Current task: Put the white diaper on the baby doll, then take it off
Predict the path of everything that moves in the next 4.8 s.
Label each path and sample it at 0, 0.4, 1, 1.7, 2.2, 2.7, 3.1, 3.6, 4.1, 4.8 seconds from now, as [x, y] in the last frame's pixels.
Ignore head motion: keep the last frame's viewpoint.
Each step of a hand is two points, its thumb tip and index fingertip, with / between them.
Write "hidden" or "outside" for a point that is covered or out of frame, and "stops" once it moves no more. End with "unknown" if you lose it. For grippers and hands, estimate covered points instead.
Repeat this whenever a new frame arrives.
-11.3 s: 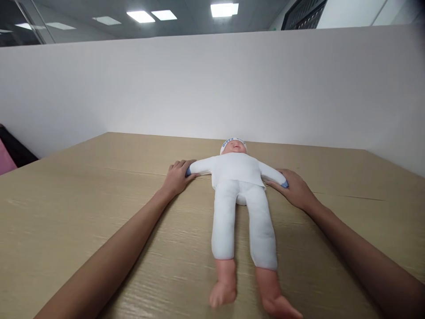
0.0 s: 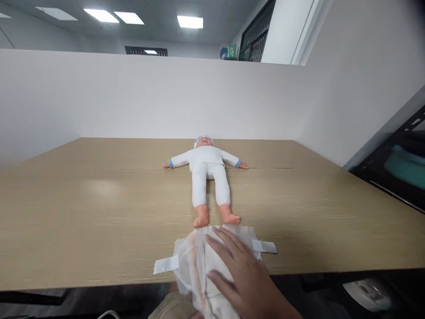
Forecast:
baby doll in white outfit: [207, 163] [207, 163] [208, 164] [207, 155] [201, 152] [201, 154] [205, 162] [203, 162] [203, 163] [203, 172]
white diaper: [214, 273] [217, 280] [217, 270] [212, 236] [209, 215] [206, 194] [207, 194] [207, 194] [207, 194] [205, 180]
right hand: [214, 274]/[207, 242] [212, 264]/[205, 235] [217, 267]/[203, 233] [199, 222]/[199, 198] unknown

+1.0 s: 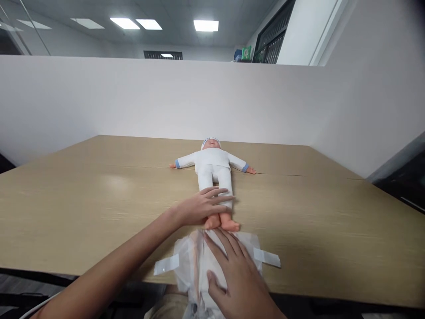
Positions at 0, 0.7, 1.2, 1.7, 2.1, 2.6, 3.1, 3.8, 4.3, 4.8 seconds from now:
baby doll in white outfit: [213, 167] [212, 157] [205, 154] [205, 156] [209, 164] [208, 163] [208, 164] [207, 174] stops
white diaper: [216, 276] [213, 240] [211, 218] [210, 197] [210, 197] [210, 197] [210, 197] [209, 182] [210, 171] [209, 185]
left hand: [211, 216]/[229, 213] [229, 159]/[230, 146] [225, 147]/[224, 135] [225, 170]/[228, 155] [199, 191]/[208, 181] [182, 205]/[200, 195] [193, 211]/[201, 194] [198, 175]/[199, 178] [205, 154]/[204, 156] unknown
right hand: [215, 273]/[203, 237] [200, 225]/[202, 201] unknown

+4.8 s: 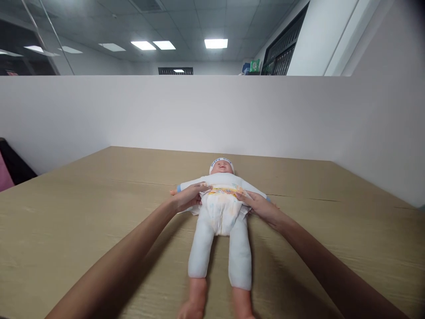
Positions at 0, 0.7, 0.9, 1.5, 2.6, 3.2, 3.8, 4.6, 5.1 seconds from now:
right hand: [236, 193]/[231, 197] [255, 213]/[261, 215] [255, 215]/[263, 217] [234, 193]/[241, 200] [225, 205]/[223, 205] [207, 197]/[218, 199] [217, 192]/[226, 195] [240, 212]/[234, 196] [234, 244]/[239, 254]

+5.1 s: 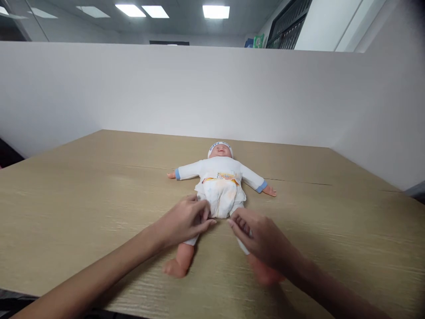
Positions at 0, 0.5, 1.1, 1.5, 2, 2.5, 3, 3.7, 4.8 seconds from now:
baby doll in white outfit: [220, 181] [220, 181] [220, 181] [220, 181] [220, 181] [220, 181] [220, 181] [219, 180] outside
left hand: [216, 224]/[205, 221] [218, 213]/[209, 213] [215, 208]/[213, 209] [214, 208]/[208, 202] [213, 206]/[206, 201] [211, 197]/[210, 199] [211, 197]/[206, 197] [197, 175]/[193, 165] outside
right hand: [231, 223]/[235, 232] [228, 217]/[231, 221] [226, 221]/[225, 215] [228, 211]/[233, 207] [232, 207]/[232, 210] [230, 204]/[231, 207] [234, 206]/[234, 207] [243, 179]/[248, 167] outside/[341, 299]

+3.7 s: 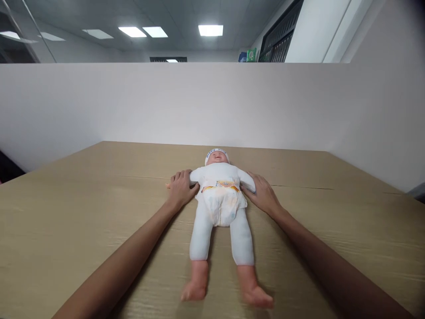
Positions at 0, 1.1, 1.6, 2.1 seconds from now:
baby doll in white outfit: [220, 188] hidden outside outside
white diaper: [221, 202] hidden outside hidden
left hand: [197, 183]/[193, 174] outside unknown
right hand: [244, 186]/[248, 174] outside/[354, 317] outside outside

